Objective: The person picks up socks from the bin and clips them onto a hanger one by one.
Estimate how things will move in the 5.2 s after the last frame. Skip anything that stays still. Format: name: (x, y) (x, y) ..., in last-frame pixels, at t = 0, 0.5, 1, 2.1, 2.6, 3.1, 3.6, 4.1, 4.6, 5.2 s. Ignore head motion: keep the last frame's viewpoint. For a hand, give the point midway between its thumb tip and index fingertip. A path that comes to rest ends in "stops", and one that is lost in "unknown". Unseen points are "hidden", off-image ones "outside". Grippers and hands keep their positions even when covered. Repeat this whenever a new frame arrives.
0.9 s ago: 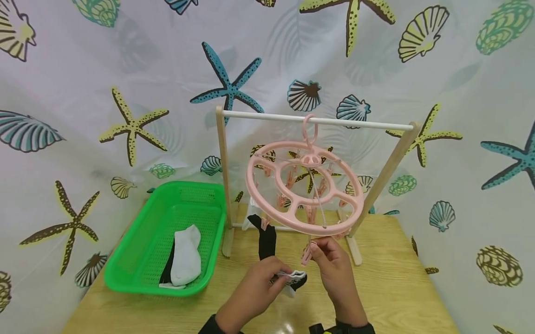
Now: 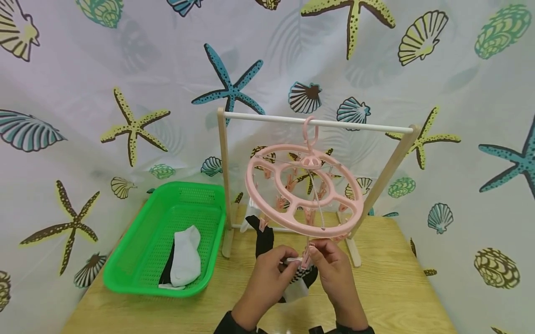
black and white patterned sock: (299, 277) (306, 282) (302, 287) (304, 281) (293, 268) stops
left hand: (300, 255) (299, 254) (295, 236) (299, 224) (292, 225) (289, 224) (283, 223) (280, 222) (275, 219) (263, 206)
right hand: (308, 242) (307, 241) (306, 239) (305, 238) (323, 238) (341, 226) (325, 231) (324, 238) (318, 247) (314, 247)

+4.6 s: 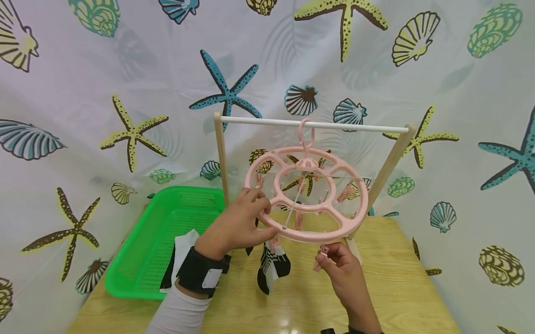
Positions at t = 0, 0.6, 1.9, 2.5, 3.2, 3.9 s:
white sock: (184, 250) (184, 250) (184, 250) (184, 250) (194, 241) (213, 225)
left hand: (273, 221) (261, 208) unknown

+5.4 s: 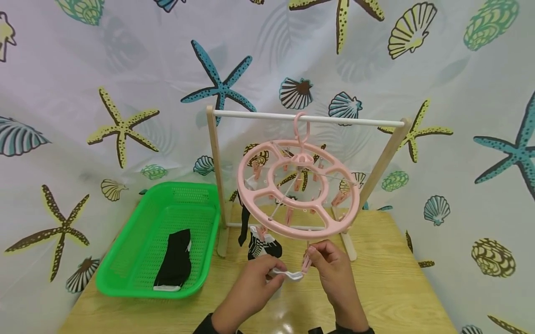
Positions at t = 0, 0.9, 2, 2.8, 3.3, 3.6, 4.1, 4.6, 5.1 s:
white sock: (289, 276) (288, 286) (290, 292) (290, 281) (281, 265) stops
left hand: (287, 269) (299, 260) (298, 236) (292, 229) (287, 228) (284, 228) (280, 226) (275, 227) (273, 225)
right hand: (307, 244) (302, 246) (300, 247) (296, 246) (301, 245) (324, 243) (339, 229) (327, 234) (322, 242)

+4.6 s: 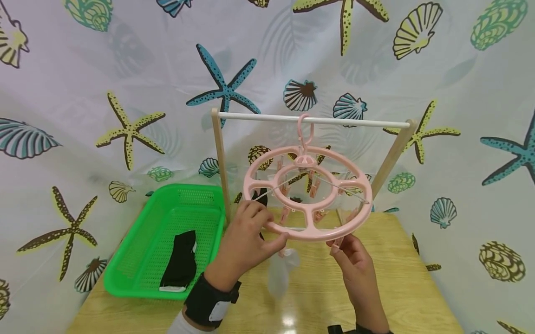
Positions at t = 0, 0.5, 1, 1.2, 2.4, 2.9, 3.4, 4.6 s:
plain black sock: (181, 261) (181, 261) (181, 261) (181, 261) (181, 261) (185, 261) (185, 258) (228, 268)
left hand: (279, 228) (277, 226) (269, 221) (259, 216) (187, 229) (193, 237) (190, 234) (242, 262)
right hand: (332, 236) (326, 244) (322, 243) (321, 245) (317, 247) (318, 247) (317, 247) (313, 247)

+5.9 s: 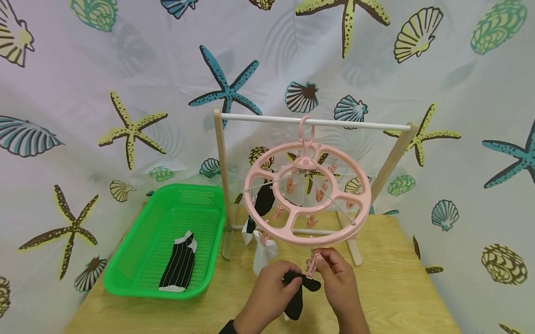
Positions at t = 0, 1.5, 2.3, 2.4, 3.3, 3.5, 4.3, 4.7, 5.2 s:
plain black sock: (295, 295) (296, 288) (300, 290) (300, 290) (310, 282) (279, 263) stops
left hand: (302, 271) (291, 254) (299, 233) (299, 235) (297, 236) (294, 235) (281, 231) (278, 230) (276, 231)
right hand: (313, 250) (311, 246) (314, 244) (314, 245) (316, 243) (317, 244) (343, 235) (325, 233) (326, 239)

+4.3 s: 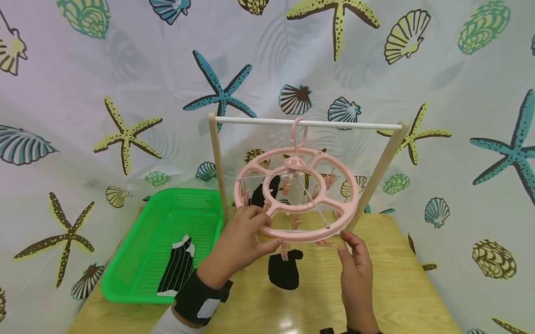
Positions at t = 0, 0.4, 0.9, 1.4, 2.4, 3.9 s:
left hand: (277, 233) (274, 231) (272, 232) (269, 231) (238, 223) unknown
right hand: (338, 235) (320, 234) (321, 239) (318, 245) stops

